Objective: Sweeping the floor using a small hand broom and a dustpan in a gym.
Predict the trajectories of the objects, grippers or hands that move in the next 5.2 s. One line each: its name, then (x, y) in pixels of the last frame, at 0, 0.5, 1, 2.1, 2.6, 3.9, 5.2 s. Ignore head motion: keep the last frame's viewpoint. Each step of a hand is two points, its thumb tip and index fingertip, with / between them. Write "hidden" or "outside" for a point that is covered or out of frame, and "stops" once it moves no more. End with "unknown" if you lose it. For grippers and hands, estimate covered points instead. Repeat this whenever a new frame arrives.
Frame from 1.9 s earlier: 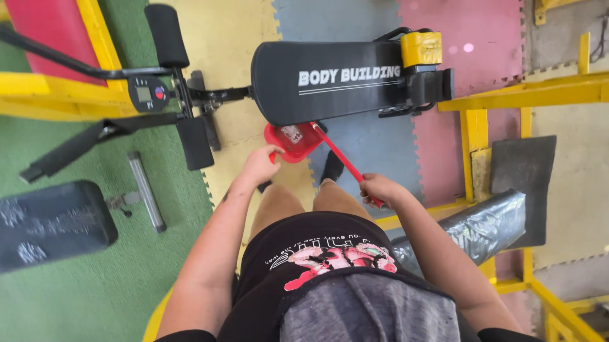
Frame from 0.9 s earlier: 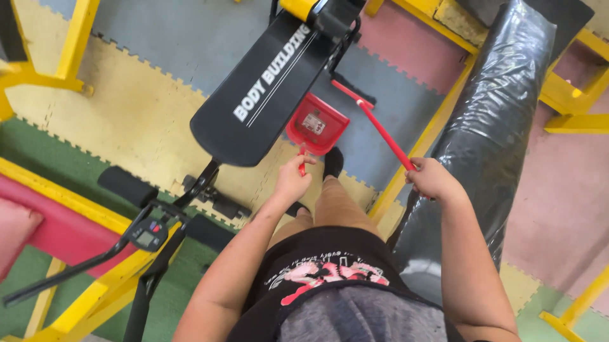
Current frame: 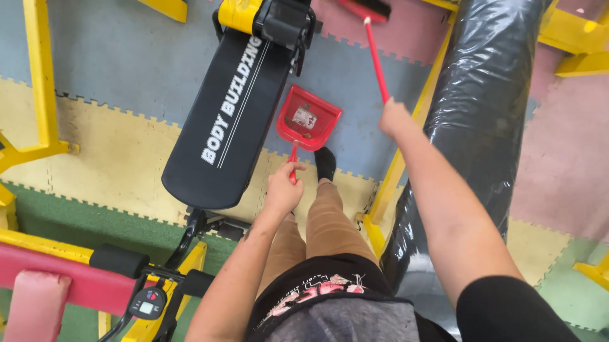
red long-handled dustpan: (307, 119) (294, 150) (302, 155) (277, 200) (278, 200) (283, 161) (275, 167)
red broom with black bristles: (376, 59) (334, 169) (396, 137) (356, 204) (315, 239) (364, 150) (375, 144)
left hand: (297, 180)/(302, 168) (292, 189)/(295, 178) (286, 194)/(294, 183) (263, 223)/(274, 216) (271, 222)/(281, 215) (255, 206)/(263, 190) (259, 200)/(266, 190)
right hand: (389, 116)/(392, 104) (362, 225)/(364, 221) (394, 175)/(389, 173) (341, 243)/(339, 243) (334, 284)/(332, 269) (372, 190)/(368, 187) (398, 181)/(392, 178)

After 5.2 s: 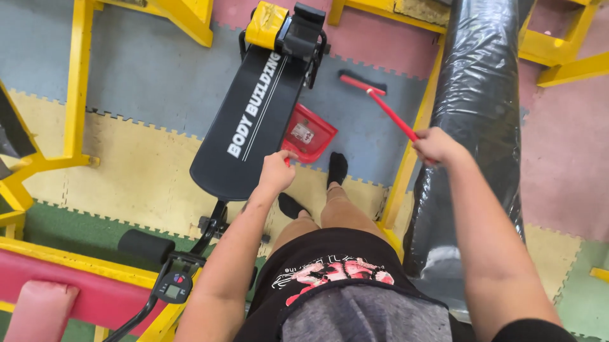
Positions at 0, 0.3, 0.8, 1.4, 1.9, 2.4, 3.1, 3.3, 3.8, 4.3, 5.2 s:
red long-handled dustpan: (305, 134) (298, 148) (293, 157) (285, 172) (300, 175) (331, 146) (217, 102) (161, 109) (86, 109) (100, 123) (125, 105)
red broom with black bristles: (393, 116) (337, 151) (375, 155) (325, 191) (356, 191) (389, 177) (335, 104) (283, 113) (162, 102) (154, 67) (180, 96)
left hand: (291, 166)/(297, 157) (290, 176)/(294, 168) (277, 188)/(283, 177) (276, 196)/(284, 186) (284, 207)/(297, 193) (285, 196)/(295, 179) (193, 203)/(180, 182) (156, 218)/(138, 201) (98, 184)/(85, 172) (115, 174)/(110, 157) (132, 130)/(132, 117)
right hand: (416, 146)/(410, 146) (349, 191)/(351, 192) (406, 184)/(399, 172) (346, 223)/(339, 211) (380, 220)/(375, 214) (425, 232)/(420, 210) (427, 146)/(407, 119) (374, 141)/(354, 119) (239, 118)/(232, 104) (192, 79)/(193, 73) (208, 93)/(208, 98)

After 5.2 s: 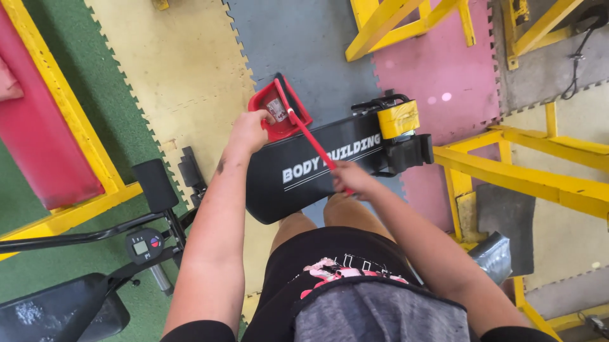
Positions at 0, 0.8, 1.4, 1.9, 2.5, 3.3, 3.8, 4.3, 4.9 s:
red long-handled dustpan: (279, 110) (267, 106) (252, 90) (254, 90) (273, 113) (248, 139) (220, 143) (182, 124) outside
red broom with black bristles: (315, 144) (315, 137) (313, 85) (346, 95) (310, 144) (309, 167) (265, 164) (230, 136) outside
left hand: (261, 130)/(272, 121) (252, 133)/(263, 121) (238, 117)/(244, 104) (231, 127)/(243, 119) (254, 148)/(265, 141) (227, 174)/(237, 166) (196, 190)/(202, 176) (174, 192)/(175, 174) (208, 48)/(215, 31)
right hand: (334, 172)/(329, 171) (344, 164)/(336, 158) (329, 120)/(331, 122) (387, 125)/(379, 113) (338, 169)/(333, 166) (332, 200)/(329, 195) (298, 202)/(294, 185) (265, 163)/(266, 158) outside

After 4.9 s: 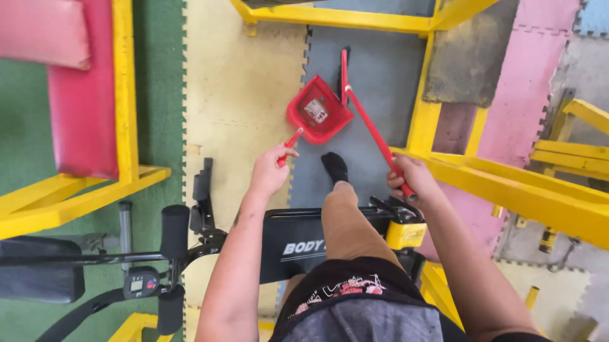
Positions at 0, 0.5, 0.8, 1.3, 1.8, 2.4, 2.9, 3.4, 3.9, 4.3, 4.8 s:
red long-handled dustpan: (319, 111) (338, 74) (333, 83) (335, 91) (335, 92) (321, 95) (269, 110) (225, 123) (201, 129) (187, 110) (190, 103)
red broom with black bristles: (372, 129) (415, 86) (369, 133) (429, 108) (387, 122) (363, 107) (384, 115) (265, 147) (254, 118) (194, 12) (229, 62)
left hand: (282, 164)/(295, 155) (326, 120)/(334, 107) (313, 120)/(323, 110) (323, 123)/(332, 119) (319, 122)/(330, 116) (309, 131)/(320, 124) (232, 150)/(241, 140) (225, 146)/(233, 135) (193, 175)/(197, 156) (199, 155)/(193, 139) (217, 137)/(210, 126)
right hand: (395, 159)/(388, 155) (423, 122)/(420, 123) (380, 170)/(379, 159) (429, 145)/(426, 144) (420, 154)/(410, 144) (369, 149)/(369, 147) (419, 141)/(413, 137) (287, 177)/(286, 176) (294, 138)/(288, 135) (233, 20)/(243, 28) (277, 57)/(265, 56)

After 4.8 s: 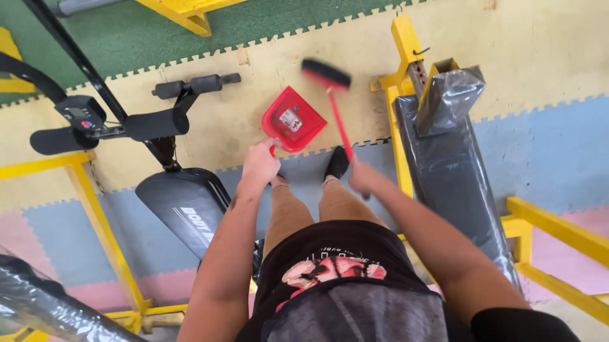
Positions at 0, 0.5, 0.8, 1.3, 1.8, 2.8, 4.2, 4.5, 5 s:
red long-handled dustpan: (293, 120) (289, 125) (288, 126) (279, 150) (260, 191) (241, 191) (223, 204) (222, 218) (222, 228)
red broom with black bristles: (341, 128) (376, 93) (350, 119) (364, 170) (302, 218) (307, 153) (282, 195) (318, 168) (263, 235)
left hand: (272, 156)/(280, 144) (281, 155)/(289, 143) (282, 162)/(286, 152) (253, 191)/(262, 180) (256, 220)/(264, 211) (242, 218)/(245, 206) (216, 244)/(217, 231) (214, 250)/(217, 236) (215, 253)/(219, 241)
right hand: (355, 176)/(354, 158) (399, 133)/(396, 130) (362, 164)/(363, 158) (397, 210)/(391, 195) (315, 250)/(314, 244) (323, 187)/(326, 185) (322, 214)/(313, 198) (350, 203)/(345, 192) (289, 261)/(288, 256)

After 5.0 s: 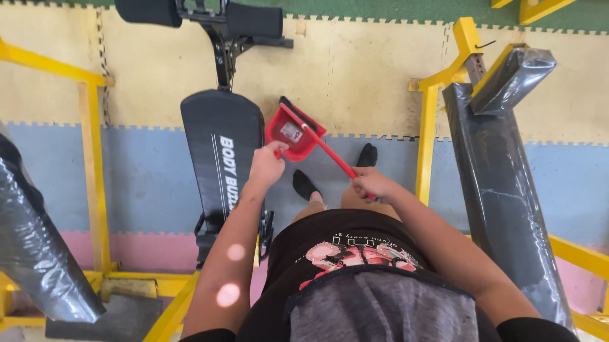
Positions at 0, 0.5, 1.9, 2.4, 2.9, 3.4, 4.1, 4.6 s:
red long-handled dustpan: (294, 132) (338, 80) outside outside outside outside outside outside
red broom with black bristles: (330, 153) (394, 86) outside (427, 6) outside outside (587, 36) outside
left hand: (278, 158)/(286, 146) (303, 109)/(313, 93) outside outside outside outside outside outside
right hand: (352, 182)/(348, 181) (410, 126)/(403, 119) (478, 25)/(460, 26) (410, 35)/(409, 38) outside outside (561, 47)/(553, 54) outside

